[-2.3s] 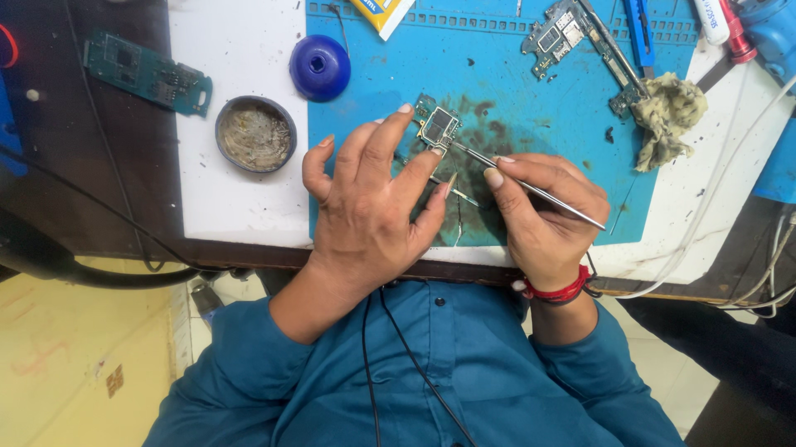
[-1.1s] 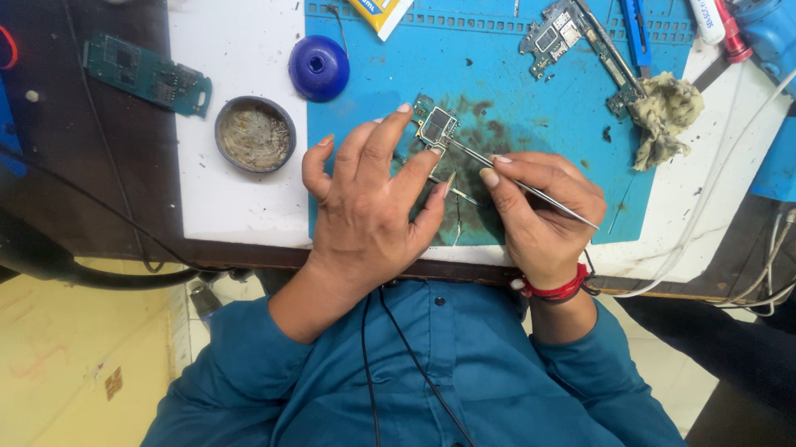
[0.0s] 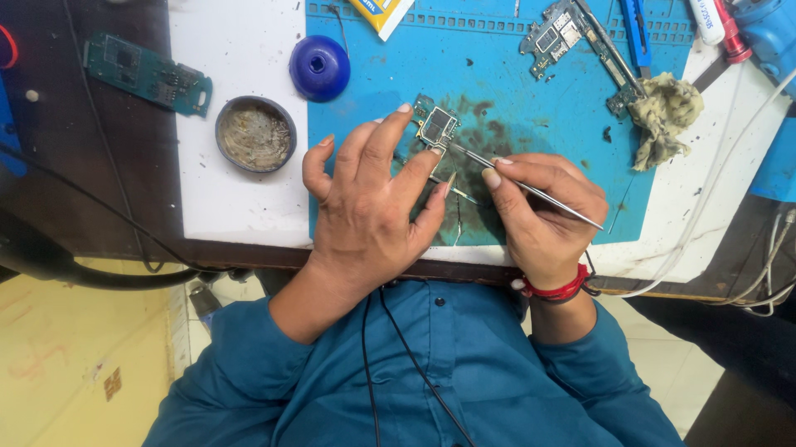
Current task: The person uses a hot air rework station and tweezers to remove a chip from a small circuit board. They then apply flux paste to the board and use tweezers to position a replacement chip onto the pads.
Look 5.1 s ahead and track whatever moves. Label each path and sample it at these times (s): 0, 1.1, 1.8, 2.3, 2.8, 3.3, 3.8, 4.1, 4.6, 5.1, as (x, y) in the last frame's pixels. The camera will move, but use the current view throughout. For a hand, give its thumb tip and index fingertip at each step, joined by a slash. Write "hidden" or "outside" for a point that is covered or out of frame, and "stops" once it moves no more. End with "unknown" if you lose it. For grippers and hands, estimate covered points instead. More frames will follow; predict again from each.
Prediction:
metal tweezers: (525, 185) (556, 170) (558, 168) (557, 168) (553, 168) (554, 169) (625, 142) (643, 144) (648, 141) (640, 146)
right hand: (494, 174)/(503, 160) (523, 156)/(540, 140) (528, 153)/(542, 140) (523, 154)/(541, 140) (520, 152)/(535, 139) (522, 155)/(535, 140) (649, 162)/(642, 158) (657, 162)/(649, 165) (663, 160)/(650, 183) (655, 160)/(640, 184)

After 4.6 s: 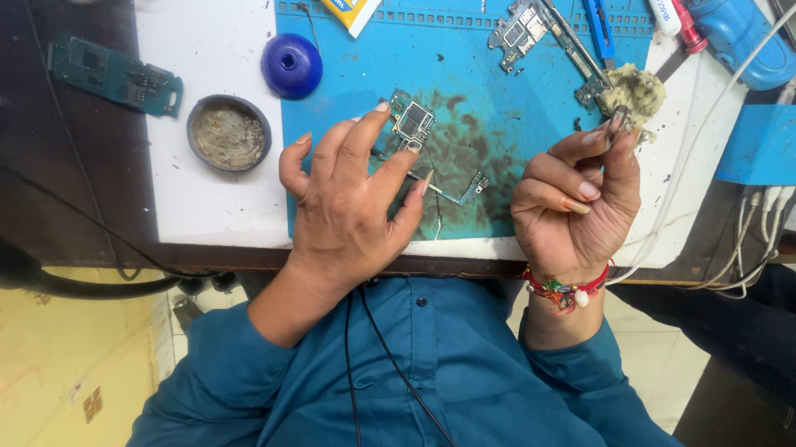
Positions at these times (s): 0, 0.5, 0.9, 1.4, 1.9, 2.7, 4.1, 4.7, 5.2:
metal tweezers: (613, 129) (606, 134) (551, 161) (522, 170) (517, 173) (520, 172) (625, 132) (636, 133) (641, 129)
right hand: (628, 147)/(616, 169) (621, 147)/(608, 171) (536, 159)/(544, 143) (489, 162)/(501, 146) (485, 166)/(499, 150) (486, 165)/(500, 149) (640, 153)/(632, 154) (646, 155)/(633, 156) (650, 152)/(634, 148)

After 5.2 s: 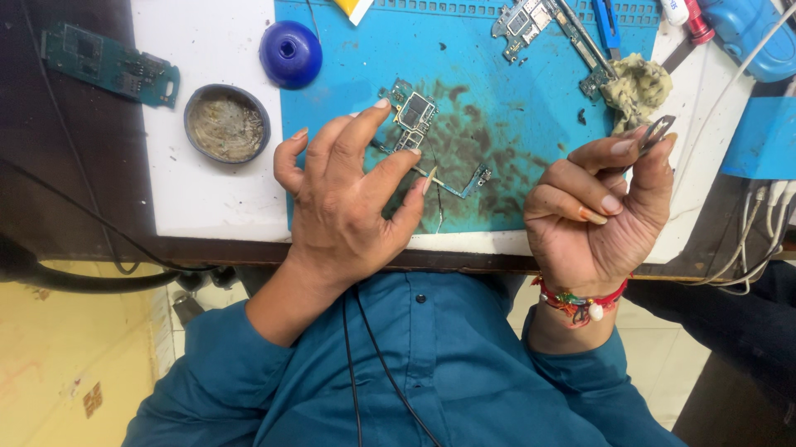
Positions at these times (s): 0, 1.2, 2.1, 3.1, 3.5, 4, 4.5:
metal tweezers: (653, 137) (522, 182) (496, 204) (498, 207) (532, 238) (533, 226) (584, 220)
left hand: (423, 185)/(412, 160) (423, 186)/(411, 158) (491, 218)/(441, 142) (489, 220)/(439, 140) (454, 233)/(456, 196) (453, 274)/(437, 259) (434, 279)/(419, 264)
right hand: (662, 161)/(645, 157) (489, 160)/(508, 153) (468, 182)/(491, 174) (466, 193)/(495, 182) (496, 246)/(502, 219) (532, 218)/(518, 223) (590, 205)/(566, 222)

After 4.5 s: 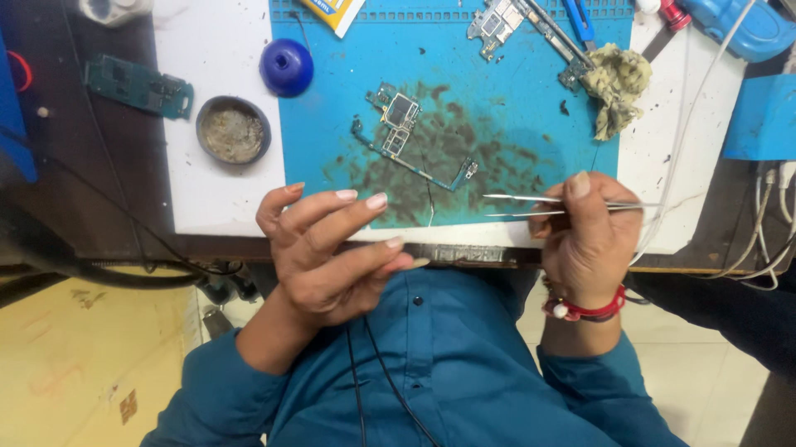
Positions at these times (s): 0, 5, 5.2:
metal tweezers: (566, 205) (540, 163) (535, 168)
left hand: (416, 264)/(401, 249) (433, 74)/outside (430, 176)/(388, 109)
right hand: (569, 189)/(550, 209) (507, 147)/(525, 122) (503, 159)/(516, 135)

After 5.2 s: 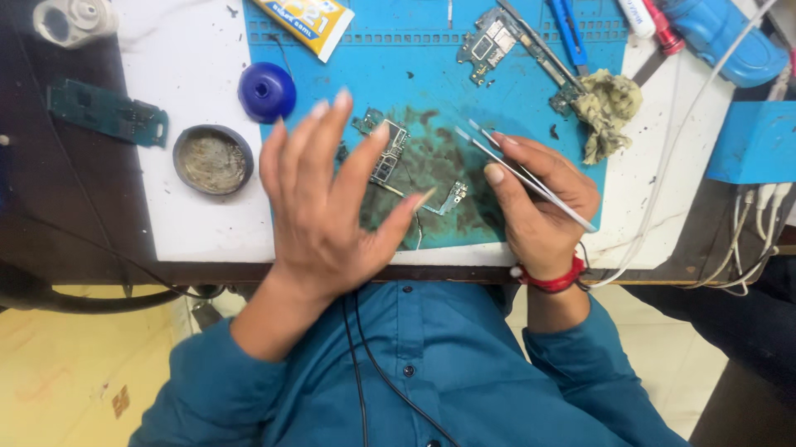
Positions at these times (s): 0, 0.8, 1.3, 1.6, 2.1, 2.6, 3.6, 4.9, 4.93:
metal tweezers: (526, 178) (510, 193) (512, 193) (537, 170) (521, 120) (522, 121) (523, 124) (461, 195) (461, 195)
left hand: (420, 189)/(376, 122) (403, 205)/(380, 166) (404, 205)/(380, 166) (400, 201)/(378, 167) (395, 198)/(379, 166) (394, 195)/(378, 163) stops
right hand: (493, 167)/(507, 143) (475, 183)/(480, 167) (477, 183)/(480, 168) (525, 167)/(522, 155) (538, 124)/(529, 125) (540, 128)/(531, 125) (540, 134)/(532, 130) (431, 181)/(435, 169) (431, 181)/(435, 169)

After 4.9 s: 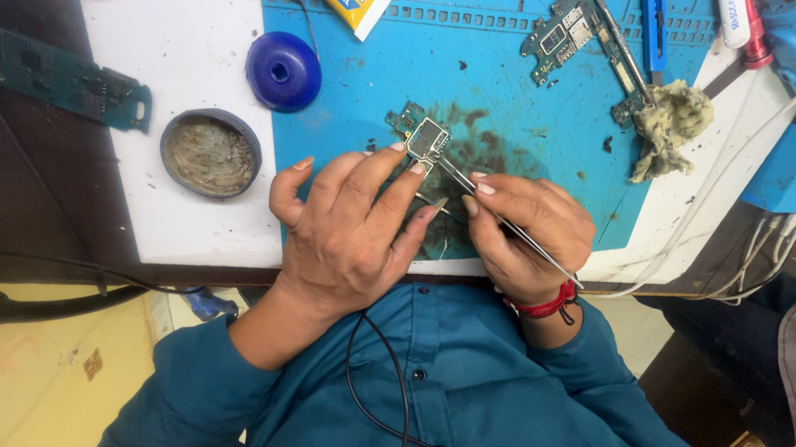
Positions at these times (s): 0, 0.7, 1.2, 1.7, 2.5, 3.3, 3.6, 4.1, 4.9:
metal tweezers: (509, 221) (506, 220) (507, 221) (506, 217) (508, 217) (514, 217) (537, 207) (527, 210) (518, 208)
left hand: (429, 210)/(411, 168) (429, 207)/(410, 168) (428, 206)/(410, 167) (423, 202)/(413, 164) (425, 198)/(420, 159) (430, 199)/(419, 158) (424, 210)/(419, 170) (423, 216)/(416, 183) (422, 211)/(420, 181)
right hand: (471, 196)/(484, 188) (469, 195)/(481, 188) (470, 195)/(481, 186) (471, 194)/(482, 185) (471, 197)/(480, 185) (482, 194)/(496, 183) (499, 193)/(519, 169) (488, 191)/(502, 174) (478, 188)/(493, 174)

